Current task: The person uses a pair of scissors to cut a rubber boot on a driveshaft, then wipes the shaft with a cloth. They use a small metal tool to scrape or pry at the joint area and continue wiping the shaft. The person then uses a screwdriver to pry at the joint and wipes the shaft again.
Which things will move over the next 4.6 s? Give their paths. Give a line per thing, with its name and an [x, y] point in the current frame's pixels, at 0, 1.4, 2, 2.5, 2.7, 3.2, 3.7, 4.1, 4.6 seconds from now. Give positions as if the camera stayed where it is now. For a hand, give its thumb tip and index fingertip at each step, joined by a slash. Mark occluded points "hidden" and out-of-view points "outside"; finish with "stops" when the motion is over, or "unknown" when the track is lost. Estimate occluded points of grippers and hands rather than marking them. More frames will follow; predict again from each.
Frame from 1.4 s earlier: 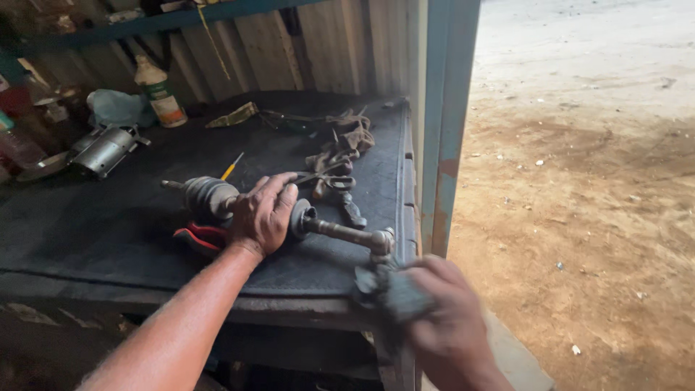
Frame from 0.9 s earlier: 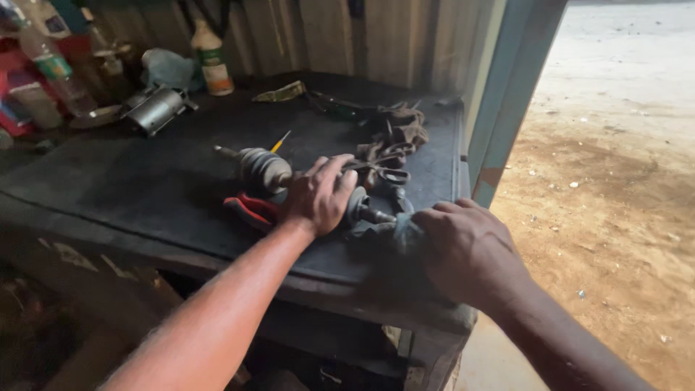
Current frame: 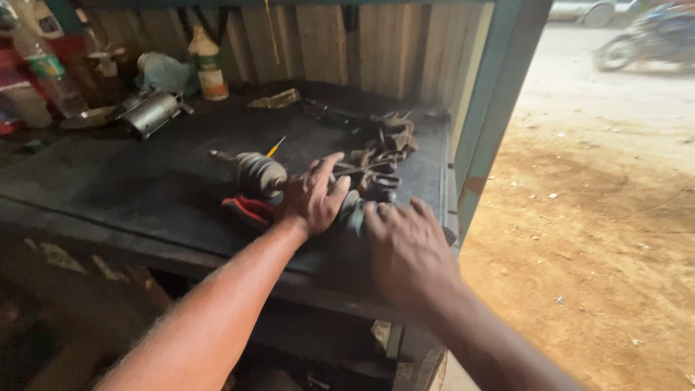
driveshaft with rubber boots: [326, 199] [320, 182] [323, 199] [328, 193] [327, 198] [335, 192] [342, 184] [334, 189] [331, 193]
blue-green cloth: [355, 217] [392, 209] [411, 231] [430, 198] [427, 208] [383, 248] [400, 216] [420, 200] [486, 203]
left hand: [345, 179]/[338, 154] [334, 168]/[325, 143] [337, 167]/[332, 154] [340, 169]/[332, 145] [340, 173]/[333, 150] [349, 162]/[339, 140] [361, 163]/[352, 139] [357, 159]/[343, 139] [354, 160]/[343, 144]
right hand: [385, 241]/[376, 218] [410, 213]/[411, 206] [417, 239]/[417, 214] [422, 199]/[416, 222] [429, 207]/[431, 233] [406, 251]/[401, 238] [407, 216]/[409, 208] [418, 195]/[424, 184] [483, 206]/[468, 202]

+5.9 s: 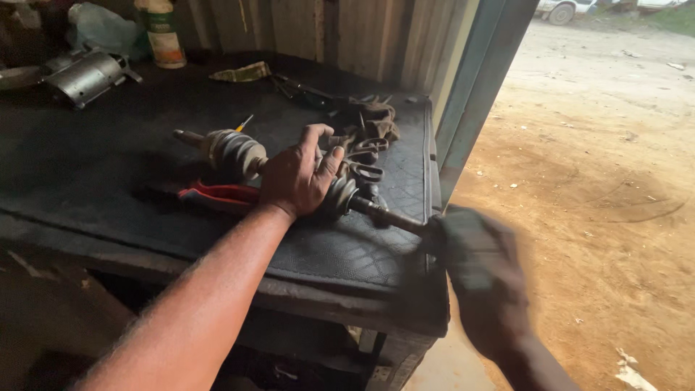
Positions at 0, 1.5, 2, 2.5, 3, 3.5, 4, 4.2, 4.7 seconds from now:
driveshaft with rubber boots: [316, 188] [316, 183] [315, 187] [313, 188] [312, 190] [312, 190] [322, 196] [324, 197] [299, 205]
blue-green cloth: [454, 234] [433, 227] [449, 220] [436, 211] [420, 247] [401, 266] [404, 283] [401, 284] [386, 297]
left hand: [340, 151]/[328, 130] [341, 149]/[330, 130] [340, 148]/[328, 128] [339, 150]/[327, 130] [337, 151]/[325, 130] [335, 152]/[325, 131] [346, 166]/[338, 144] [390, 191]/[390, 162] [411, 230]/[411, 207]
right hand: [453, 266]/[447, 248] [450, 238]/[438, 220] [458, 221]/[446, 211] [440, 199]/[426, 199] [434, 263]/[443, 232] [395, 300]/[397, 270] [384, 310]/[406, 280] [382, 310]/[401, 280] [355, 328]/[387, 292]

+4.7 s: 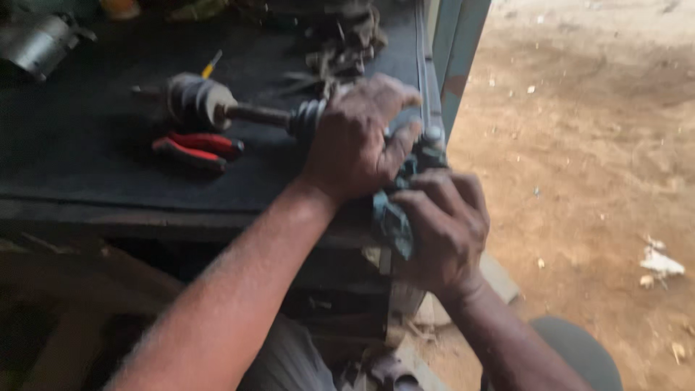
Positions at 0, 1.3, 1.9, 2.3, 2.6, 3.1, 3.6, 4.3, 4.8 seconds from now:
driveshaft with rubber boots: [288, 119] [310, 110] [323, 110] [319, 114] [313, 119] [301, 121] stops
blue-green cloth: [396, 201] [397, 182] [517, 138] [428, 146] [429, 202] [340, 246] [341, 149] [343, 172] [338, 168]
knife with grey handle: [372, 111] [372, 111] [372, 111] [372, 111] [372, 111] [372, 111] [372, 111] [372, 111] [362, 89]
metal scissors: [320, 80] [320, 80] [320, 80] [320, 80] [320, 80] [320, 80] [320, 80] [330, 64] [289, 91]
left hand: [414, 126]/[411, 100] [404, 123]/[408, 127] [423, 128]/[431, 115] [431, 133]/[428, 122] [410, 129]/[421, 112] [307, 208]/[293, 192] [326, 161]/[328, 138] [334, 177]/[330, 156] [328, 176]/[325, 152]
right hand: [369, 236]/[397, 196] [395, 211]/[398, 192] [493, 193]/[518, 155] [444, 185]/[442, 136] [444, 221]/[431, 189] [358, 242]/[334, 229] [433, 69]/[427, 69] [333, 67]/[337, 56] [366, 96]/[350, 63]

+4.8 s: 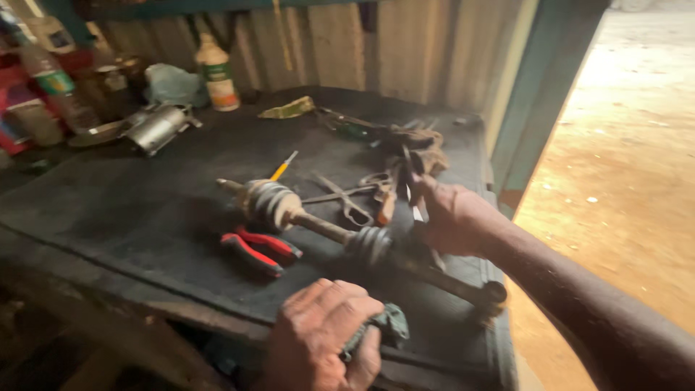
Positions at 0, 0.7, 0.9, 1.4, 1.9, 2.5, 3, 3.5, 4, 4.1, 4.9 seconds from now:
blue-green cloth: [384, 326] [455, 305] [454, 306] [455, 305] [453, 306] [452, 306] [448, 305] [447, 304] [447, 305] [448, 305] [450, 311]
knife with grey handle: [419, 215] [607, 335] [599, 352] [588, 348] [580, 354] [544, 362] [488, 354] [507, 349] [497, 343] [480, 352] [520, 357]
left hand: [372, 332]/[373, 305] [449, 318]/[460, 277] [449, 320]/[460, 279] [445, 320]/[457, 278] [443, 321]/[456, 280] [444, 319]/[455, 280] [443, 319]/[452, 279] [440, 320]/[449, 280] [440, 321]/[449, 280] [439, 321]/[449, 280] [443, 324]/[456, 285]
right hand: [423, 226]/[410, 189] [672, 342]/[618, 324] [615, 349]/[584, 326] [591, 340]/[571, 318] [583, 345]/[565, 325] [560, 364]/[548, 342] [501, 348]/[498, 357] [509, 365]/[510, 348] [507, 366]/[503, 358] [496, 370]/[489, 361] [526, 362]/[530, 349]

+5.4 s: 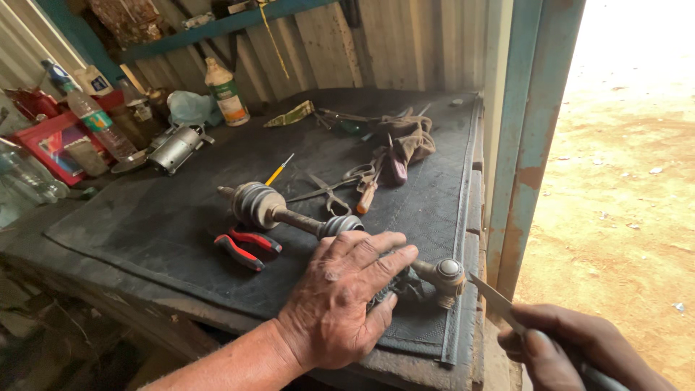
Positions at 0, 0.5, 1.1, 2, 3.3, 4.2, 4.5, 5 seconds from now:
driveshaft with rubber boots: [327, 229] [327, 230] [327, 230] [347, 225] [334, 231] [337, 226] [341, 209] [340, 205]
blue-green cloth: [400, 287] [396, 288] [395, 288] [408, 281] [400, 287] [417, 263] [407, 238] [406, 238]
knife with grey handle: [543, 342] [537, 329] [538, 291] [589, 264] [582, 312] [608, 289] [602, 264] [587, 278]
left hand: [391, 306]/[408, 251] [390, 306]/[408, 253] [389, 308]/[407, 254] [399, 301]/[418, 249] [393, 305]/[410, 253] [409, 270]/[423, 244] [425, 232]/[415, 231] [423, 233]/[405, 237]
right hand: [539, 331]/[531, 315] [518, 309]/[512, 294] [509, 273]/[500, 257] [552, 273]/[572, 252] [532, 311]/[549, 298] [552, 290]/[569, 274] [574, 269]/[596, 250] [561, 272]/[587, 262]

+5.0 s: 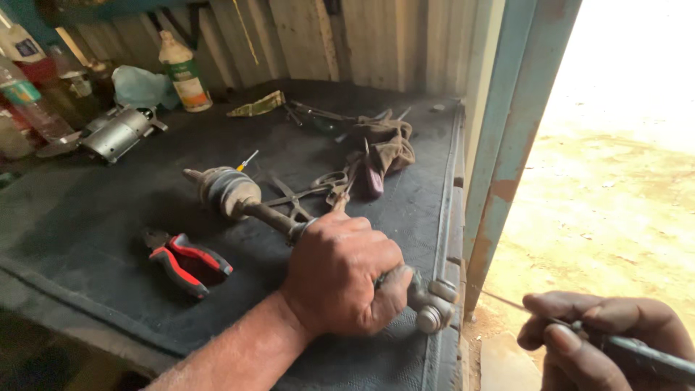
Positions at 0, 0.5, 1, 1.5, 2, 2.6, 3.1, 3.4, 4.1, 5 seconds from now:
driveshaft with rubber boots: [304, 234] [302, 232] [296, 232] [293, 231] [288, 231] [300, 235] [294, 240] stops
blue-green cloth: [384, 279] [384, 281] [383, 282] [384, 281] [382, 284] [382, 287] [380, 288] [374, 291] [370, 291] [369, 286]
knife with grey handle: [592, 337] [574, 339] [565, 326] [555, 329] [597, 311] [538, 272] [616, 315] [607, 365] outside outside
left hand: [405, 275]/[383, 277] [401, 277]/[383, 277] [397, 277]/[380, 278] [397, 279]/[381, 277] [395, 280]/[375, 279] [398, 287]/[380, 284] [394, 288]/[378, 285] [391, 290]/[378, 288] [388, 289]/[375, 288] [388, 285]/[375, 284]
right hand: [561, 326]/[593, 319] [544, 325]/[577, 319] [542, 316]/[569, 302] [521, 314]/[556, 305] [558, 300]/[571, 304] [518, 261]/[517, 264] [560, 308]/[560, 303] [574, 363]/[603, 341] [526, 367]/[564, 355] [507, 372]/[546, 364]

